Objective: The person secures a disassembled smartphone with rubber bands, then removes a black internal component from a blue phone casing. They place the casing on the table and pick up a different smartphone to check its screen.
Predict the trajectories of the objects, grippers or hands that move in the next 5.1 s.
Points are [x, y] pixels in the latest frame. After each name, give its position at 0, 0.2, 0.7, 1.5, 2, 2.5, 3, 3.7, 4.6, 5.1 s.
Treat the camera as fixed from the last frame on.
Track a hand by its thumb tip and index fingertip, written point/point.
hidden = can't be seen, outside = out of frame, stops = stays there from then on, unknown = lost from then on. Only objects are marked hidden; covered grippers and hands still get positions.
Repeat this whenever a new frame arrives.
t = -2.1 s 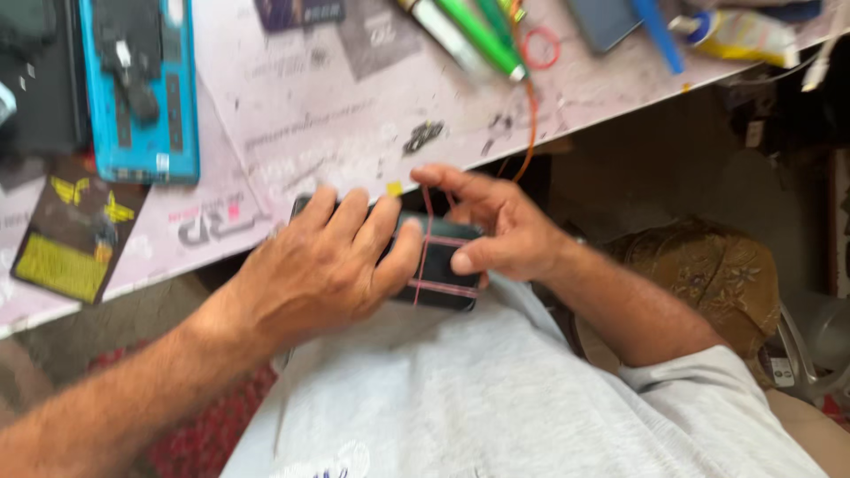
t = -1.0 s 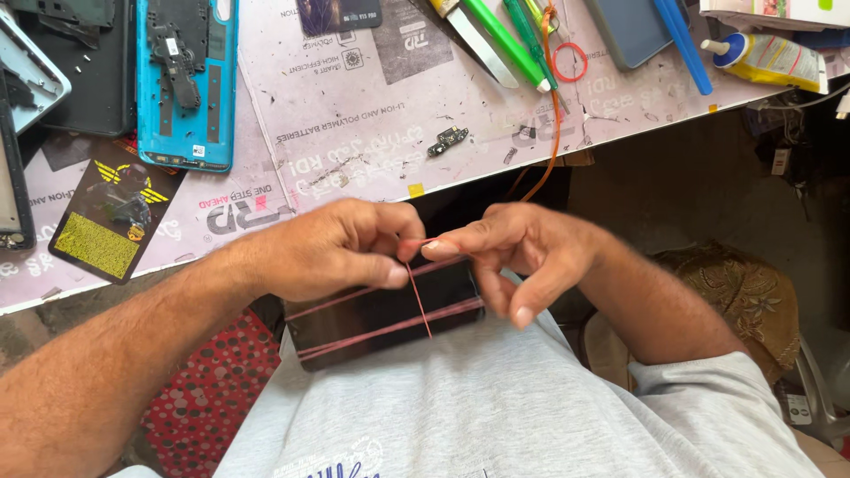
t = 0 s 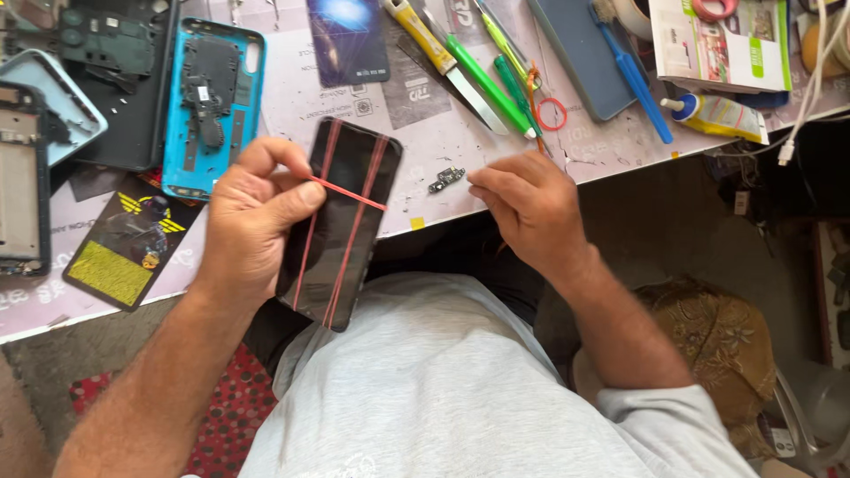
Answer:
disassembled black smartphone: [340, 222] [350, 208] [354, 207] [365, 206] [395, 182] [438, 236] [427, 250] [443, 160] [431, 214] [442, 221]
small circuit board: [446, 178] [444, 182] outside outside outside stops
red rubber band: [349, 194] [359, 181] [368, 174] [372, 173] [397, 165] hidden hidden [438, 207] [426, 264] [425, 272]
red rubber band: [550, 114] [550, 114] [550, 114] [550, 114] [550, 114] [550, 114] [530, 131] [497, 160] [511, 221] [504, 190]
left hand: [319, 188]/[301, 172] [329, 177]/[313, 161] [336, 175]/[321, 161] [346, 181]/[326, 161] [379, 173]/[345, 126] [435, 271]/[445, 197] [437, 248]/[451, 213] [436, 165]/[440, 153] [419, 230]/[424, 208] [422, 239]/[412, 169]
right hand: [466, 188]/[472, 175] [459, 179]/[451, 166] outside outside [439, 222]/[436, 198] [486, 246]/[485, 223] [537, 195]/[546, 156] [523, 150]/[529, 138] [498, 217]/[485, 199] [481, 210]/[497, 144]

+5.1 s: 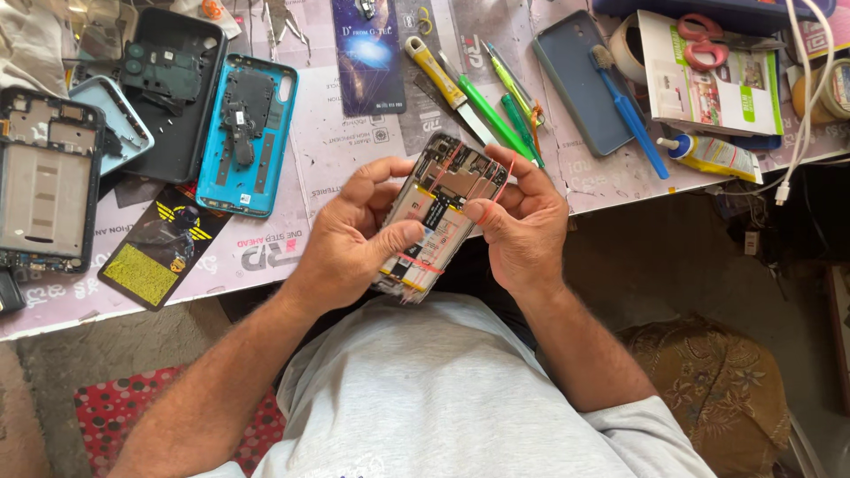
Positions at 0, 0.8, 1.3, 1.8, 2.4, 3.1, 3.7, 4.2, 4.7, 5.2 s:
disassembled black smartphone: [438, 218] [421, 212] [443, 294] [436, 298] [413, 220] [382, 183] [452, 330] [432, 371] [406, 249] [412, 231]
red rubber band: [421, 264] [413, 264] [411, 327] [402, 298] [390, 264] [362, 242] [377, 315] [390, 379] [374, 292] [393, 276]
red rubber band: [497, 193] [509, 213] [459, 270] [455, 277] [422, 269] [477, 261] [465, 314] [441, 364] [420, 262] [412, 231]
left hand: [419, 233]/[413, 169] [401, 239]/[384, 162] [422, 309]/[455, 251] [430, 318]/[461, 270] [393, 230]/[395, 159] [354, 207]/[319, 122] [442, 377]/[451, 304] [423, 360]/[431, 339] [377, 251]/[371, 240] [389, 228]/[383, 199]
right hand: [474, 209]/[492, 152] [472, 242]/[516, 151] [456, 309]/[439, 223] [458, 317]/[441, 256] [451, 403]/[480, 370] [667, 316]/[565, 253] [502, 335]/[448, 252] [499, 389]/[430, 308] [465, 333]/[457, 300] [458, 265]/[482, 242]

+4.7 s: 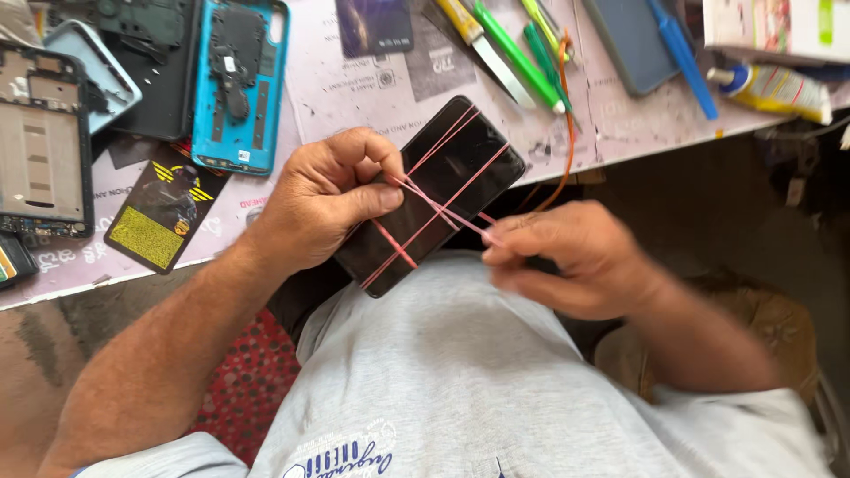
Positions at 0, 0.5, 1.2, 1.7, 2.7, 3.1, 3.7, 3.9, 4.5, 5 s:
disassembled black smartphone: [428, 197] [434, 176] [414, 128] [161, 234] [141, 179] [160, 142] [167, 138] [167, 136] [223, 131] [339, 100]
blue phone back casing: [240, 85] [240, 85] [240, 85] [252, 61] [383, 110] [399, 118] stops
flat black motherboard cover: [239, 46] [239, 46] [239, 46] [239, 46] [239, 46] [309, 70] [310, 74] [320, 54] [326, 112] hidden
small black speaker module: [232, 86] [232, 86] [232, 86] [232, 86] [232, 86] [232, 86] [317, 101] [320, 88] [326, 133] hidden
red rubber band: [394, 244] [414, 227] [420, 171] [188, 275] [171, 221] [188, 183] [188, 177] [188, 175] [237, 176] hidden
red rubber band: [445, 210] [434, 176] [415, 115] [158, 224] [139, 169] [158, 132] [167, 128] [167, 127] [221, 120] [346, 93]
left hand: [396, 200]/[390, 187] [408, 174]/[401, 141] [394, 156]/[449, 105] [102, 279]/[211, 188] [86, 212]/[183, 126] [108, 167]/[214, 107] [118, 156]/[226, 113] [116, 154]/[227, 112] [200, 140]/[248, 113] [375, 114]/[279, 55]
right hand: [496, 288]/[488, 251] [488, 213]/[516, 185] [499, 117]/[497, 112] outside [335, 21]/[340, 10] [331, 127]/[310, 37] [333, 115]/[327, 47] [340, 89]/[327, 44] [343, 121]/[341, 71] [415, 98]/[429, 82]

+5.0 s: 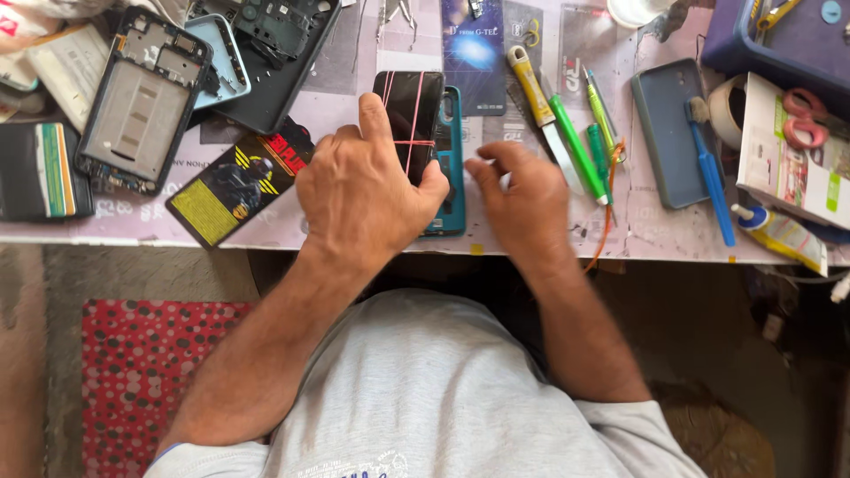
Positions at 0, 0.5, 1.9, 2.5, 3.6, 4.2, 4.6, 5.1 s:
disassembled black smartphone: [405, 146] [481, 157] [460, 143] [416, 152] [394, 164] [428, 151] [415, 147] [433, 154]
blue phone back casing: [449, 162] [449, 156] [443, 143] [413, 164] [401, 168] [434, 151] [433, 153] [400, 155]
small circuit board: [475, 7] [475, 7] [475, 7] [475, 7] [646, 233] [653, 225] stops
red rubber band: [413, 142] [464, 146] [449, 141] [406, 156] [386, 158] [417, 151] [415, 141] [429, 131]
left hand: [432, 166]/[366, 95] [482, 170]/[420, 109] [456, 173]/[421, 108] [418, 190]/[384, 119] [397, 195]/[364, 132] [428, 183]/[391, 121] [425, 174]/[384, 112] [427, 152]/[429, 131]
right hand: [468, 161]/[483, 151] [508, 152]/[507, 150] [498, 216]/[516, 210] [496, 102]/[514, 84] [651, 244]/[660, 230] [518, 315]/[514, 258] [508, 270]/[505, 229] [502, 232]/[495, 208]

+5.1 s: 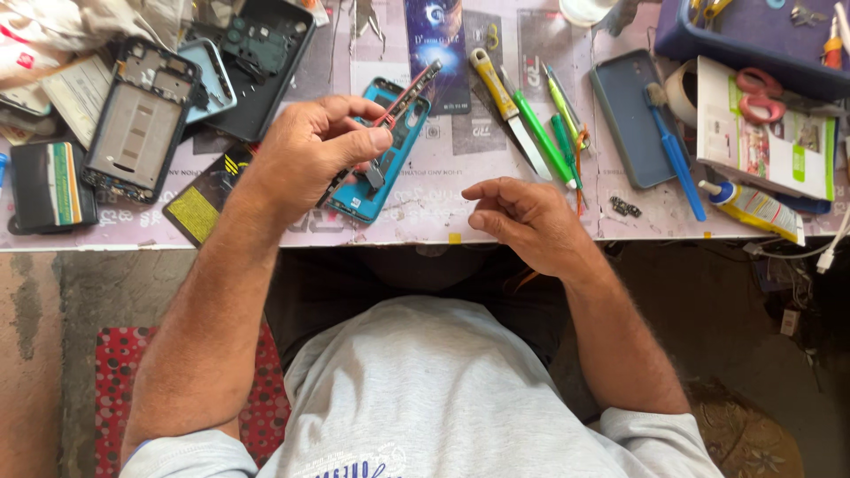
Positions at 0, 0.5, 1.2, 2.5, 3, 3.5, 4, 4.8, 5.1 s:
disassembled black smartphone: [382, 130] [424, 152] [473, 145] [473, 169] stops
blue phone back casing: [376, 154] [376, 154] [376, 154] [344, 137] [338, 134] [328, 133] [315, 132] [327, 127] [327, 127]
flat black motherboard cover: hidden hidden [370, 144] [370, 144] [370, 144] [367, 149] [385, 162] [451, 115] [473, 114]
small black speaker module: [372, 173] [372, 173] [372, 173] [345, 160] [400, 159] [407, 174] [413, 189] stops
red rubber band: [388, 119] [424, 134] [472, 152] [461, 147] stops
left hand: [386, 138]/[391, 123] [436, 160]/[432, 129] [475, 181]/[483, 150] [353, 206]/[305, 153] [351, 202]/[296, 144] [347, 202]/[290, 137] [336, 183]/[274, 121] [389, 98]/[396, 87] [391, 89]/[394, 63]
right hand: [472, 218]/[464, 197] [460, 165]/[453, 135] [461, 166]/[475, 125] [337, 179]/[346, 150] [390, 169]/[392, 147] [341, 169]/[337, 121] [354, 135]/[352, 124] [451, 96]/[442, 54] [488, 93]/[487, 72]

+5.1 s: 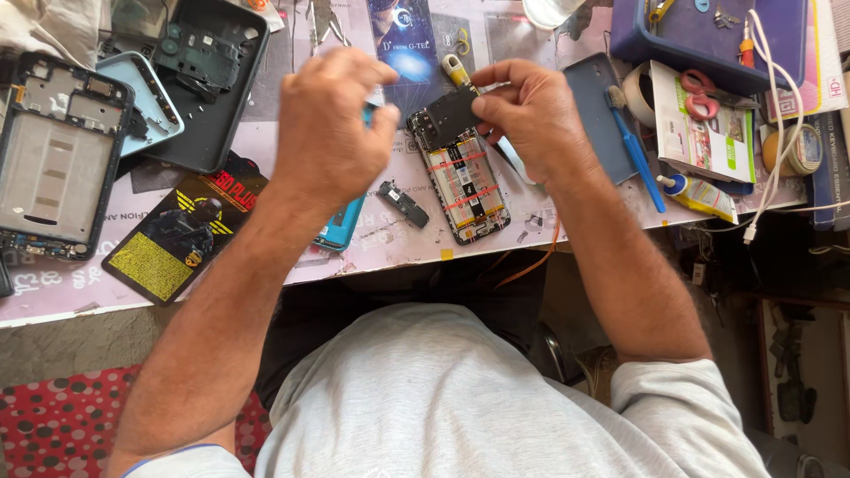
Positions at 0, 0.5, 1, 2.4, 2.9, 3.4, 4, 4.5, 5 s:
blue phone back casing: [348, 193] [348, 193] [348, 193] [348, 193] [348, 193] [349, 169] [334, 163] [341, 154] [345, 146]
flat black motherboard cover: [446, 118] [443, 125] [449, 120] [459, 117] [446, 131] [437, 135] [424, 141] stops
left hand: [388, 110]/[390, 82] [429, 159]/[418, 122] [438, 149]/[422, 129] [442, 145]/[433, 130] [336, 143]/[317, 119] [366, 216]/[305, 151] [358, 218]/[284, 126] [359, 208]/[271, 119] [261, 219]/[213, 185]
right hand: [477, 105]/[473, 83] [468, 117]/[471, 101] [468, 139]/[473, 108] [467, 141]/[472, 124] [453, 154]/[450, 139] [353, 148]/[357, 138] [350, 149]/[349, 136] [357, 102]/[366, 87] [364, 86]/[366, 76]

